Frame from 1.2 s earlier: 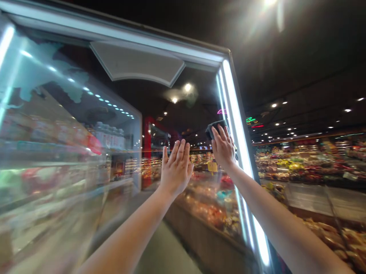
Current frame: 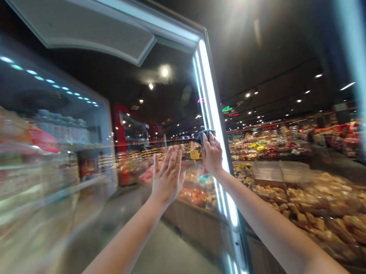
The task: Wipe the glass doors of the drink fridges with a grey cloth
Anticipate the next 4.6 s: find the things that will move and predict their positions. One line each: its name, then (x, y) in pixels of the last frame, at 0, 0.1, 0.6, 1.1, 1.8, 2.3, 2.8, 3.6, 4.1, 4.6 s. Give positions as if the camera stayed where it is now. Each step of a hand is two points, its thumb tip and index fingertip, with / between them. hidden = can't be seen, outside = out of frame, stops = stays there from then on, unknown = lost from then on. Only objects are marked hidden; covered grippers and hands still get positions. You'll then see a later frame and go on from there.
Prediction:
grey cloth: (206, 137) (206, 130) (219, 130) (214, 102) (222, 136) (234, 193) (237, 210) (217, 125) (204, 127) (197, 136)
glass fridge door with lit frame: (114, 167) (116, 166) (116, 158) (127, 156) (135, 168) (130, 177) (126, 181) (108, 180) (104, 181) (96, 186)
left hand: (184, 171)/(182, 151) (186, 169)/(184, 149) (206, 166)/(205, 144) (215, 162)/(214, 142) (224, 183)/(221, 163) (231, 228)/(227, 204) (232, 242)/(229, 217) (203, 162)/(204, 141) (196, 165)/(194, 146) (188, 169)/(186, 149)
right hand: (206, 146)/(203, 132) (207, 140)/(202, 127) (217, 141)/(211, 131) (213, 112)/(206, 105) (220, 148)/(213, 140) (233, 209)/(225, 198) (239, 227)/(227, 215) (218, 136)/(207, 130) (204, 139)/(198, 124) (199, 150)/(191, 134)

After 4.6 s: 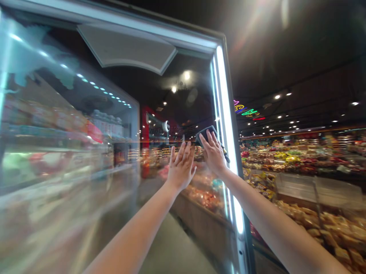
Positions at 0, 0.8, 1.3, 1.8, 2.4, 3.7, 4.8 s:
grey cloth: (206, 136) (202, 132) (189, 129) (174, 130) (145, 143) (127, 140) (94, 147)
glass fridge door with lit frame: (123, 167) (115, 166) (113, 168) (115, 173) (123, 173) (129, 178) (125, 189)
left hand: (196, 166)/(195, 147) (175, 170)/(175, 150) (163, 169)/(159, 148) (150, 171)/(144, 149) (142, 178)/(131, 154) (92, 190)/(75, 165) (50, 202)/(34, 175)
right hand: (208, 150)/(201, 134) (196, 143)/(195, 130) (186, 138)/(181, 130) (171, 141)/(164, 131) (142, 156)/(136, 143) (119, 149)/(115, 142) (87, 160)/(82, 147)

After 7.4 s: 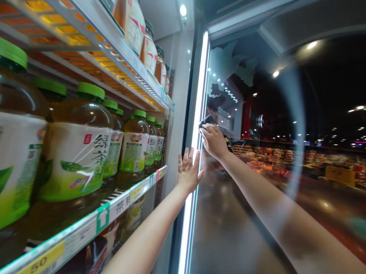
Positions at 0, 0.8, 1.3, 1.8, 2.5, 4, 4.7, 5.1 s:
grey cloth: (208, 124) (198, 124) (197, 159) (197, 137) (195, 155) (211, 149) (218, 169) (234, 177)
glass fridge door with lit frame: (269, 160) (262, 161) (271, 164) (277, 159) (275, 161) (282, 164) (291, 164) (305, 167)
left hand: (203, 171)/(199, 152) (196, 177)/(193, 157) (203, 177)/(198, 159) (201, 151)/(208, 137) (203, 168)/(201, 154) (221, 162)/(216, 146) (225, 180)/(228, 167) (238, 188)/(244, 175)
right hand: (204, 136)/(198, 131) (196, 136)/(185, 131) (208, 153)/(199, 143) (248, 166)/(238, 157) (260, 184)/(248, 172) (259, 182)/(247, 170) (261, 177)/(250, 167) (265, 172)/(255, 159)

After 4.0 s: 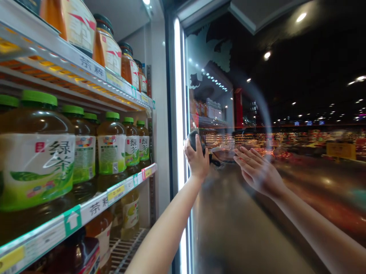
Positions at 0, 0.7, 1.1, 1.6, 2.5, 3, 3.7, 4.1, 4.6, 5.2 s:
grey cloth: (195, 142) (205, 161) (221, 167) (250, 167) (310, 165) (334, 166) (277, 152) (277, 161) (253, 145) (292, 139)
glass fridge door with lit frame: (263, 148) (273, 147) (286, 148) (292, 144) (281, 141) (284, 148) (289, 152) (273, 149) (249, 142) (244, 139)
left hand: (207, 154)/(199, 139) (213, 171)/(213, 158) (226, 177)/(230, 164) (256, 178)/(264, 164) (313, 182)/(332, 166) (339, 182)/(355, 165) (290, 166)/(289, 148) (284, 174)/(294, 158) (263, 158)/(269, 142) (298, 155)/(307, 139)
right hand: (243, 169)/(230, 159) (246, 164)/(235, 155) (250, 158)/(239, 147) (305, 190)/(293, 171) outside outside outside outside (356, 184)/(342, 164) (339, 178)/(322, 163)

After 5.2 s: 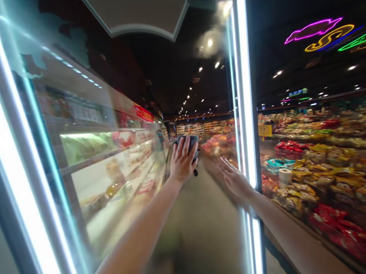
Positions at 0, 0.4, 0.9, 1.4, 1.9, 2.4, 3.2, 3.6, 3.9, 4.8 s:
grey cloth: (186, 145) (197, 140) (207, 133) (216, 131) (225, 136) (229, 135) (222, 153) (211, 157) (197, 170) (169, 180)
glass fridge door with lit frame: (146, 148) (152, 151) (154, 142) (157, 139) (162, 137) (169, 138) (167, 149) (168, 152) (167, 154) (167, 155)
left hand: (194, 160)/(196, 144) (204, 154)/(205, 139) (212, 148)/(216, 134) (221, 144)/(225, 131) (229, 148)/(234, 137) (235, 147)/(239, 137) (226, 166)/(231, 155) (214, 170)/(218, 157) (202, 177)/(205, 163) (177, 187)/(177, 173)
right hand: (228, 176)/(216, 164) (238, 171)/(227, 161) (242, 168)/(230, 159) (246, 169)/(234, 161) (248, 168)/(238, 163) (254, 170)/(243, 162) (250, 170)/(242, 162) (238, 169)/(230, 161) (232, 170)/(225, 162) (213, 179)/(205, 169)

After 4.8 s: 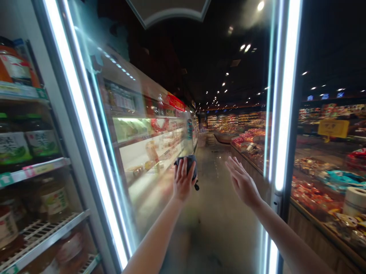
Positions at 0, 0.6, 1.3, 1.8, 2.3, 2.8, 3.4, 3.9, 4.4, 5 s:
grey cloth: (186, 164) (179, 167) (135, 172) (125, 181) (117, 181) (108, 182) (111, 194) (120, 199) (132, 192) (136, 175)
glass fridge door with lit frame: (186, 141) (191, 145) (185, 152) (176, 151) (172, 154) (173, 159) (175, 162) (179, 157) (180, 157) (178, 163)
left hand: (194, 172)/(194, 160) (181, 180)/(184, 167) (147, 178)/(141, 167) (134, 185)/(126, 173) (120, 190)/(120, 177) (111, 189)/(115, 178) (110, 204)/(118, 191) (131, 204)/(120, 193) (142, 199)/(134, 187) (149, 187)/(141, 174)
right hand: (232, 174)/(224, 161) (211, 181)/(201, 168) (188, 182)/(176, 170) (171, 181)/(162, 170) (170, 182)/(162, 172) (171, 182)/(163, 172) (172, 182)/(165, 171) (172, 181)/(164, 170) (172, 181)/(164, 170) (174, 180)/(167, 167)

